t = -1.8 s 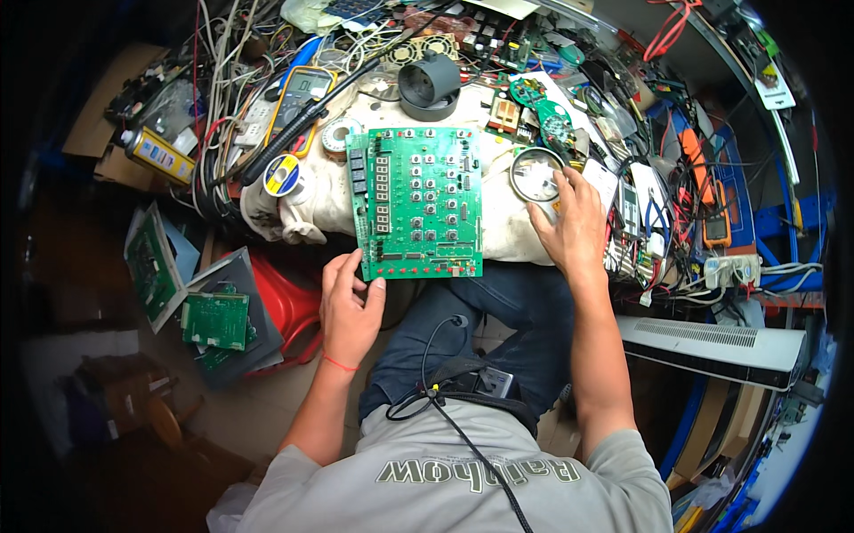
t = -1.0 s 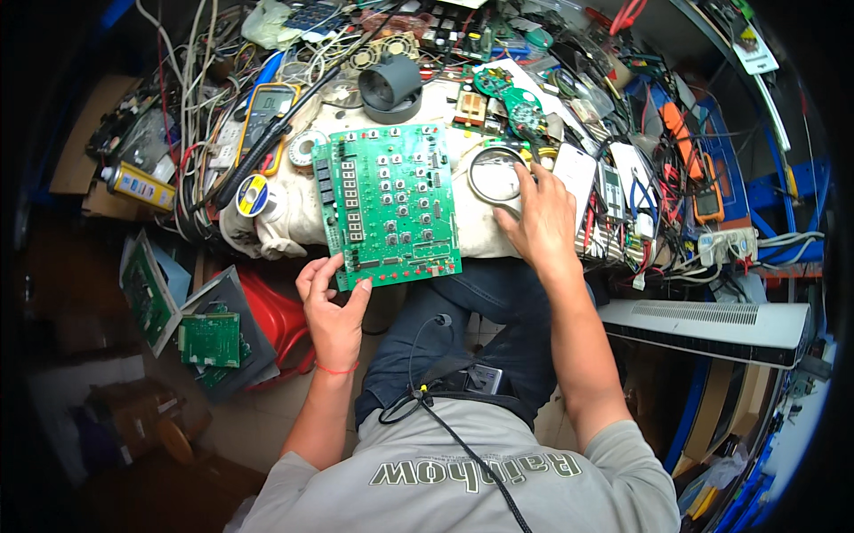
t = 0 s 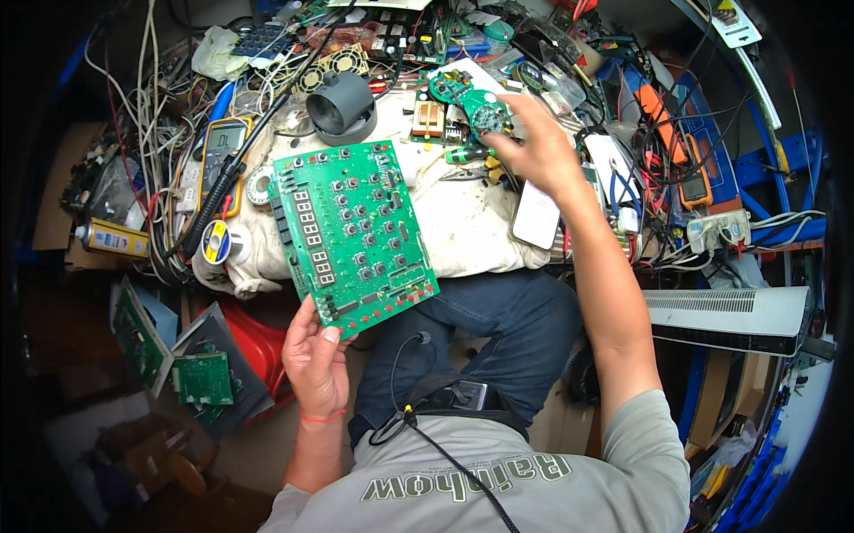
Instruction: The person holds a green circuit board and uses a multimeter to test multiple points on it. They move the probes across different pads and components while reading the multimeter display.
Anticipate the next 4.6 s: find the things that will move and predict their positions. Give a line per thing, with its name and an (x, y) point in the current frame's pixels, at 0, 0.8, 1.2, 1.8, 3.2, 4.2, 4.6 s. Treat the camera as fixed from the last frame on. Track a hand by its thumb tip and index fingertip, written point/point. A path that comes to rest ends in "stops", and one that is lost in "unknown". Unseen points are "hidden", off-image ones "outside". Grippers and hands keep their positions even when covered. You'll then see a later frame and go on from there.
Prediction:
green circuit board with digit displays and buttons: (355, 236) (389, 232) (386, 248) (343, 217) (392, 214) (388, 215) (395, 210)
green circuit board with relays: (282, 227) (313, 248) stops
round silver magnifying loupe: (496, 123) (388, 147) (386, 180) (374, 197) hidden hidden hidden
left hand: (331, 331)/(314, 288) (457, 288)/(442, 241) (504, 270)/(490, 238) (427, 263)/(407, 235) (363, 286)/(341, 242) (379, 292)/(344, 249) (347, 292)/(327, 256)
right hand: (490, 139)/(497, 97) (412, 166)/(381, 105) (410, 191)/(396, 164) (417, 137)/(432, 94) (436, 231)/(443, 208) (439, 244)/(446, 218) (459, 239)/(463, 214)

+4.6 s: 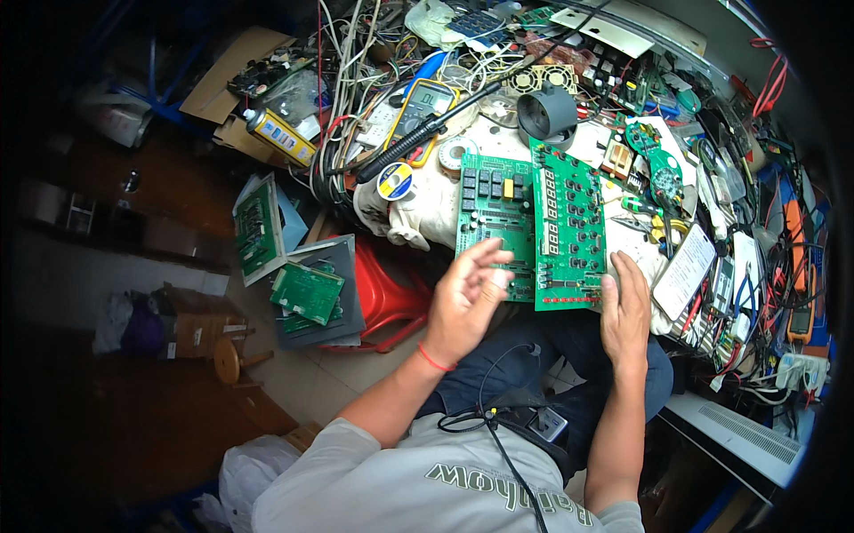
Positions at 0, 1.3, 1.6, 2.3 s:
black soldering iron: (400, 148) (479, 109) (460, 132) (460, 132)
left hand: (501, 276)/(495, 239) (476, 126)/(459, 117) (330, 182)/(343, 181) (439, 296)/(445, 315)
right hand: (606, 278)/(617, 257) (685, 348)/(683, 331) (696, 372)/(680, 362) (587, 378)/(580, 374)

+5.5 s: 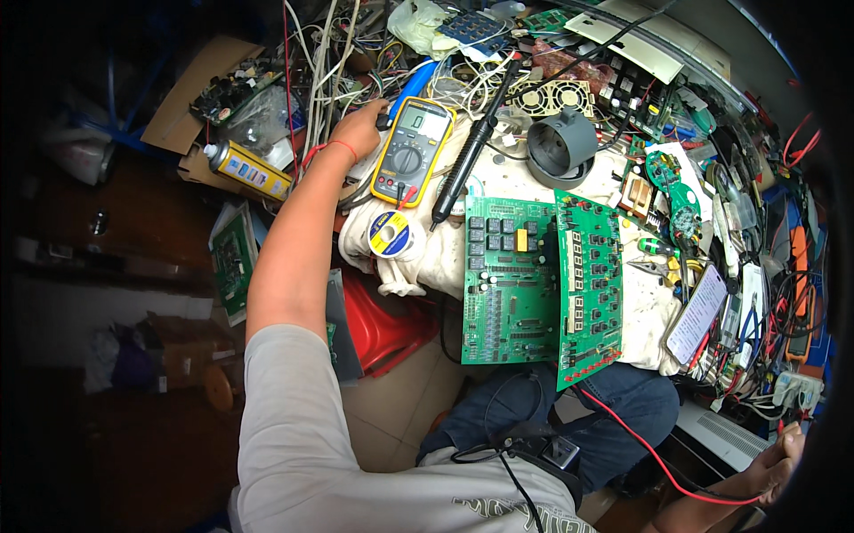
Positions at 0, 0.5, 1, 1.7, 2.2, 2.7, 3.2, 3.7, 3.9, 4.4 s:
green circuit board with digit displays and buttons: (588, 286) (588, 286) (588, 286) (588, 286) (588, 286) (588, 286) (590, 290) (564, 284) (568, 285) (557, 288)
red multimeter probe with lead: hidden (767, 448) (748, 464) (701, 450) (628, 506) (751, 336) (643, 280) (632, 286) (634, 292) (632, 297)
black multimeter probe with lead: hidden hidden (757, 458) (648, 532) (594, 512) (491, 278) (612, 174) (543, 144) (563, 158) (585, 171)
left hand: (369, 126)/(383, 102) (384, 115)/(378, 114) (398, 147)/(387, 146) (599, 423)/(625, 380) (588, 466)/(621, 448) (457, 347)/(502, 189) (636, 171)/(625, 150) (569, 137)/(561, 131) (595, 156)/(584, 150) (616, 186)/(595, 184)

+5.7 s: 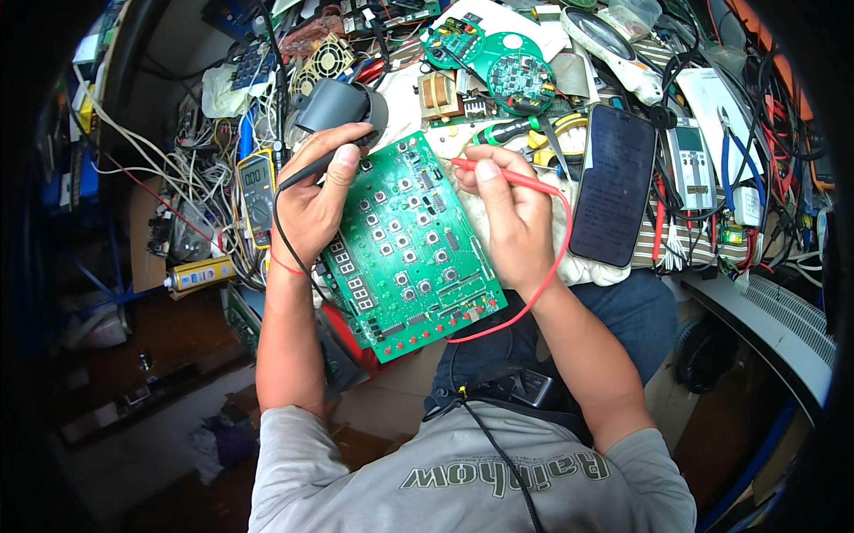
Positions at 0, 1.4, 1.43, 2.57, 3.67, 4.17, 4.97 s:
red multimeter probe with lead: (500, 175) (488, 196) (488, 196) (489, 195) (490, 195) (487, 196) (480, 198)
black multimeter probe with lead: (324, 160) (361, 118) (365, 118) (388, 128) (388, 129) stops
left hand: (355, 148)/(364, 133) (390, 105)/(398, 136) (394, 107)/(403, 136) (423, 134)/(408, 148) (425, 141)/(415, 147) (423, 144)/(412, 152) (413, 148)/(409, 155)
right hand: (482, 169)/(467, 160) (461, 187)/(456, 176) (461, 186)/(456, 176) (462, 186)/(456, 177) (460, 187)/(455, 176) (457, 187)/(452, 179) (451, 189)/(449, 178)

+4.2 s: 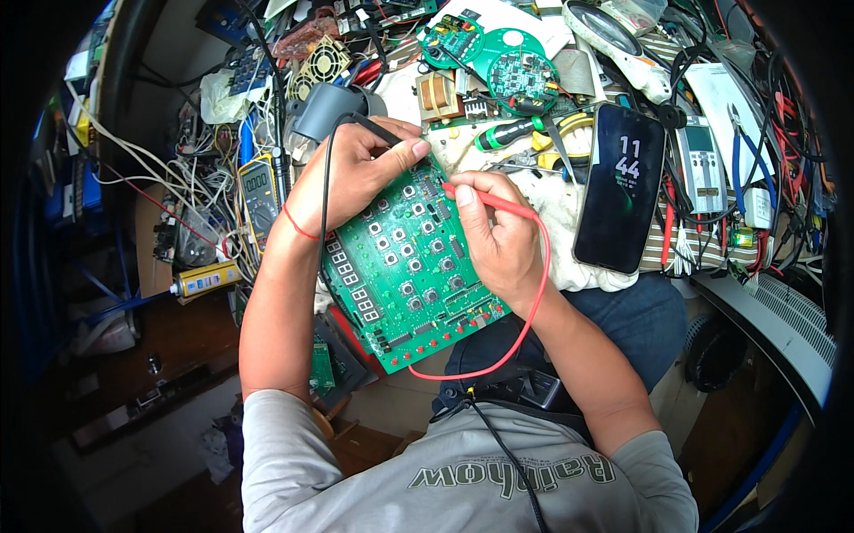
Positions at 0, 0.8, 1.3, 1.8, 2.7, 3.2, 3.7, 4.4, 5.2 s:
red multimeter probe with lead: (491, 200) (484, 203) (501, 197) (510, 192) (493, 200) (491, 200) (492, 199) (500, 199) (492, 201)
black multimeter probe with lead: (386, 133) (383, 138) (413, 132) (423, 124) (395, 134) (387, 133) (390, 132) (404, 133) (390, 137)
left hand: (424, 147)/(412, 156) (414, 152)/(409, 159) (439, 152)/(428, 150) (452, 147)/(419, 162) (429, 148)/(424, 149) (427, 144)/(418, 158) (427, 143)/(420, 145) (439, 156)/(431, 149) (429, 153)/(427, 144)
right hand: (459, 192)/(454, 183) (453, 194)/(451, 182) (473, 189)/(466, 182) (481, 187)/(473, 178) (460, 192)/(456, 181) (461, 192)/(457, 183) (461, 191)/(456, 182) (470, 192)/(464, 183) (458, 195)/(455, 182)

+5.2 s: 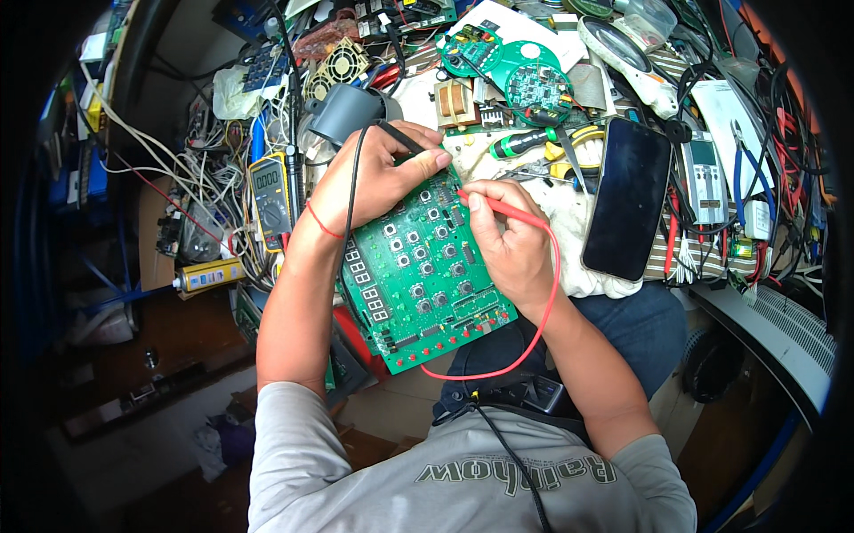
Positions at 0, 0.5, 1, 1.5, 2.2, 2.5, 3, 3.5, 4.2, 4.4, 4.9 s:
black multimeter probe with lead: (407, 141) (405, 140) (407, 141) (420, 140) (407, 141) (406, 142) (404, 142) (388, 144) (396, 153) stops
left hand: (444, 158)/(442, 149) (443, 157)/(439, 152) (445, 159)/(441, 157) (451, 163)/(441, 158) (443, 161)/(440, 157) (440, 161)/(438, 157) (440, 155)/(437, 155) (428, 160)/(428, 163) (433, 179)/(435, 175) stops

